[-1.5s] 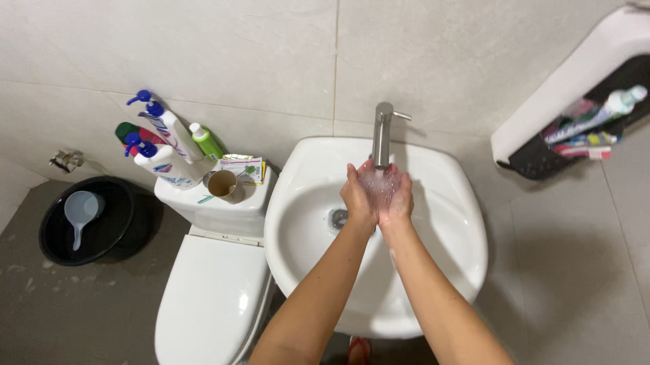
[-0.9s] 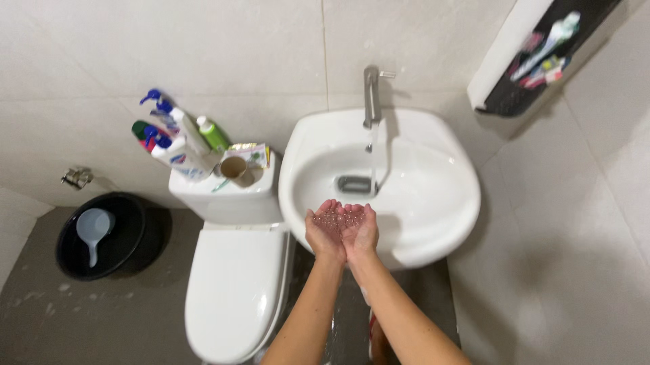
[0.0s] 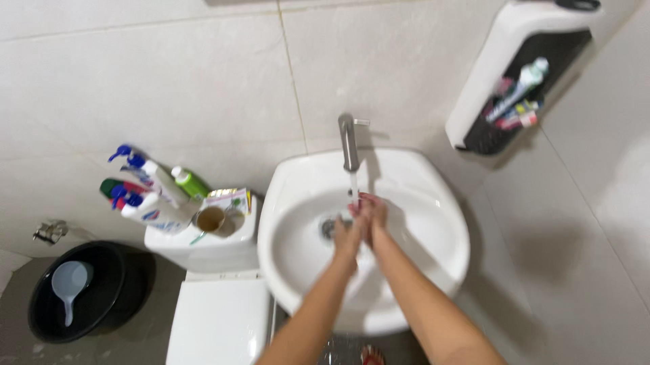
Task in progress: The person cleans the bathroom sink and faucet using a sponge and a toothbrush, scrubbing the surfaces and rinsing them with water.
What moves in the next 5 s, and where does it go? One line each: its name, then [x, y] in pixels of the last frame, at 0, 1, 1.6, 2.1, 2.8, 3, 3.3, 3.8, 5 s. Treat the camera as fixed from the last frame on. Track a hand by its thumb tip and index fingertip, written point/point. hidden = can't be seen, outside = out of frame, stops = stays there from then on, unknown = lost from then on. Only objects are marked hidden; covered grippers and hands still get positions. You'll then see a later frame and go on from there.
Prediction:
gray sponge: [330, 229] hidden hidden hidden [371, 196] [357, 200] [374, 181] [385, 177] [370, 179]
left hand: [365, 214]/[339, 213] [365, 182]/[369, 182] [351, 198]/[357, 196] [354, 191]/[359, 190] [339, 179]/[344, 177] [344, 176]/[349, 174] [355, 175]/[362, 177] [337, 194]/[321, 176] [305, 216]/[280, 190]
right hand: [363, 197]/[360, 194] [356, 207]/[358, 199] [352, 226]/[355, 224] [358, 230]/[359, 229] [381, 183]/[376, 195] [374, 186]/[367, 198] [369, 184]/[375, 185] [378, 191]/[390, 169] [355, 184]/[362, 169]

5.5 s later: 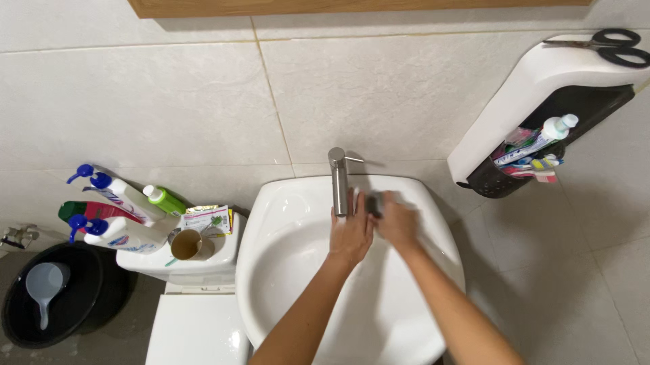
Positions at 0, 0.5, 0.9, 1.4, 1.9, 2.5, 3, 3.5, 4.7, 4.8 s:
gray sponge: [374, 205] [376, 215] [364, 212] [318, 238] [343, 249] [368, 245] [336, 260] stops
green-bristled toothbrush: [171, 263] [171, 263] [171, 263] [171, 263] [171, 263] [171, 263] [171, 263] hidden [284, 189] [290, 190]
chrome faucet lever: [354, 159] [354, 159] [354, 159] [354, 159] [350, 154] [339, 165] stops
left hand: [367, 217]/[358, 191] [355, 213]/[346, 191] [363, 214]/[363, 206] [328, 168]/[324, 163] [352, 165]/[351, 150] [304, 235]/[305, 227] [223, 233]/[227, 226] [198, 255]/[197, 242] [274, 222]/[273, 211] [278, 225]/[270, 206]
right hand: [378, 206]/[387, 195] [373, 221]/[383, 201] [358, 220]/[372, 199] [311, 252]/[314, 230] [336, 248]/[346, 240] [357, 253]/[359, 237] [295, 253]/[292, 233] [198, 261]/[188, 228] [297, 203]/[298, 199] [310, 204]/[309, 193]

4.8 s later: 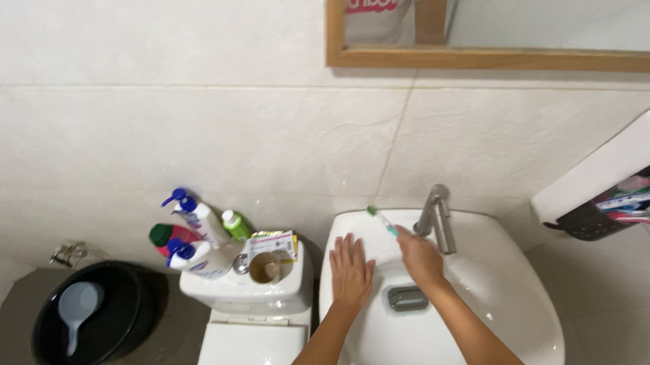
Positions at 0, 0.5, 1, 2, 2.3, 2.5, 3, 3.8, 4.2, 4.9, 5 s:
green-bristled toothbrush: [389, 226] [382, 218] [373, 214] [391, 272] [502, 257] [465, 254] [469, 254] [477, 235] [465, 221] [527, 200] [525, 201]
left hand: [372, 260]/[361, 240] [383, 266]/[365, 237] [373, 240]/[354, 221] [375, 247]/[360, 225] [399, 250]/[387, 230] [420, 238]/[416, 223] [423, 251]/[417, 232] [428, 248]/[413, 232] [413, 254]/[410, 217] [453, 202]/[433, 194] [461, 201]/[433, 189]
right hand: [398, 240]/[394, 228] [396, 231]/[383, 212] [389, 237]/[381, 214] [405, 295]/[397, 266] [494, 273]/[492, 260] [463, 272]/[460, 256] [457, 272]/[456, 250] [473, 250]/[459, 234] [480, 233]/[452, 221] [508, 207]/[496, 195] [508, 207]/[496, 196]

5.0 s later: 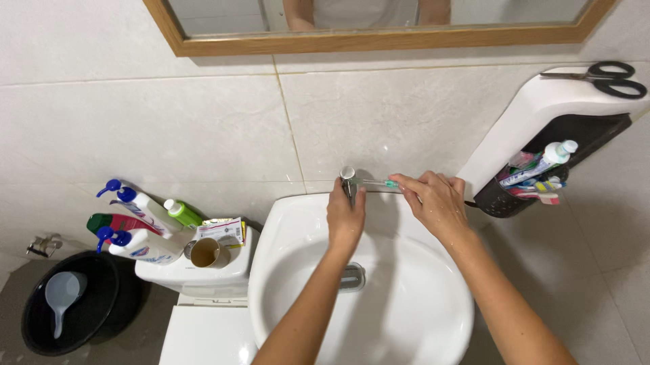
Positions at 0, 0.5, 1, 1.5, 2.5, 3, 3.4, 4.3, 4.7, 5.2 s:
green-bristled toothbrush: [386, 184] [387, 192] [382, 190] [383, 182] [384, 193] [392, 178] [382, 183] [372, 198] [369, 211] [368, 205]
left hand: [359, 186]/[339, 175] [356, 190]/[342, 177] [356, 186]/[355, 168] [349, 167]/[344, 164] [346, 169]/[346, 164] [344, 172]/[341, 172] [346, 171]/[343, 172] [347, 167]/[345, 168] stops
right hand: [398, 190]/[388, 180] [399, 225]/[392, 214] [402, 198]/[383, 187] [403, 189]/[383, 180] [411, 185]/[388, 187] [419, 181]/[396, 179] [400, 183]/[381, 180] [383, 221]/[378, 198] [370, 223]/[368, 207] [371, 219]/[367, 207]

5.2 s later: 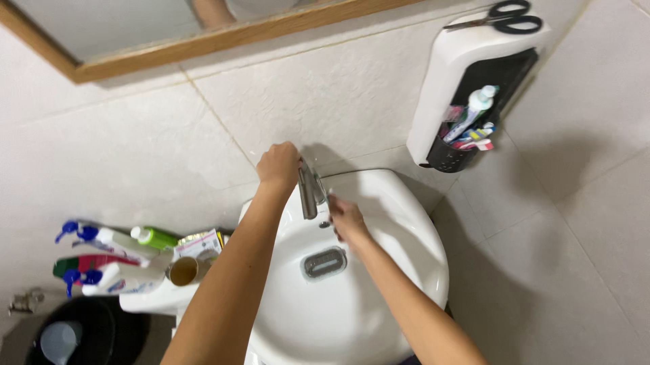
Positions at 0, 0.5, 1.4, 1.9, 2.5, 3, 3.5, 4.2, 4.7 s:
gray sponge: [324, 264] [324, 264] [324, 264] [324, 264] [324, 264] [324, 264] [324, 264] [329, 263] [302, 218]
green-bristled toothbrush: [325, 193] [326, 183] [316, 198] [320, 220] [329, 198] [311, 217] [317, 217] [344, 228] [349, 220]
left hand: [297, 161]/[293, 160] [300, 164]/[295, 157] [293, 168]/[290, 194] [293, 167]/[292, 191] [289, 177]/[302, 171] [293, 193]/[302, 193] [292, 209]/[296, 205] [313, 266]/[309, 256] [300, 230]/[286, 208]
right hand: [330, 205]/[326, 195] [337, 200]/[332, 189] [322, 217]/[324, 203] [318, 223]/[320, 211] [348, 214]/[331, 204] [326, 233]/[318, 213] [324, 244]/[320, 216] [351, 238]/[349, 222] [355, 232]/[350, 215]

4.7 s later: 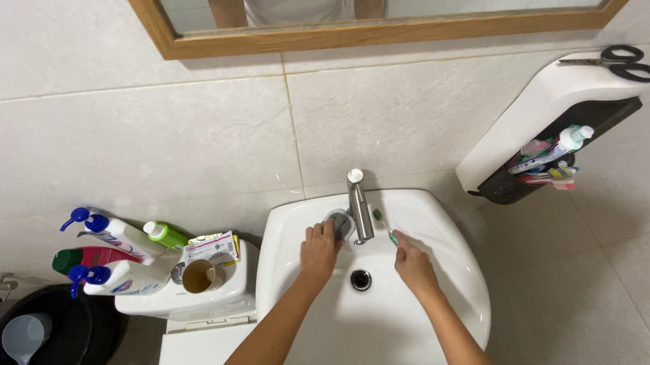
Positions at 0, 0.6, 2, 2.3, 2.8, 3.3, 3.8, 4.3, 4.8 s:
gray sponge: [339, 225] [332, 215] [331, 218] stops
green-bristled toothbrush: [390, 233] [376, 223] [373, 193] [377, 194] [390, 201] [389, 201] [368, 200] [374, 202] [381, 193]
left hand: [341, 239]/[328, 215] [336, 229]/[323, 208] [330, 232]/[318, 219] [328, 232]/[318, 218] [327, 232]/[317, 218] [331, 230]/[319, 214] [325, 228]/[314, 215] stops
right hand: [396, 246]/[391, 228] [387, 236]/[377, 215] [384, 193]/[380, 195] [388, 193]/[378, 195] [399, 198]/[384, 198] [400, 205]/[385, 200] [385, 204]/[376, 200] [402, 210]/[387, 196] [416, 205]/[395, 189]

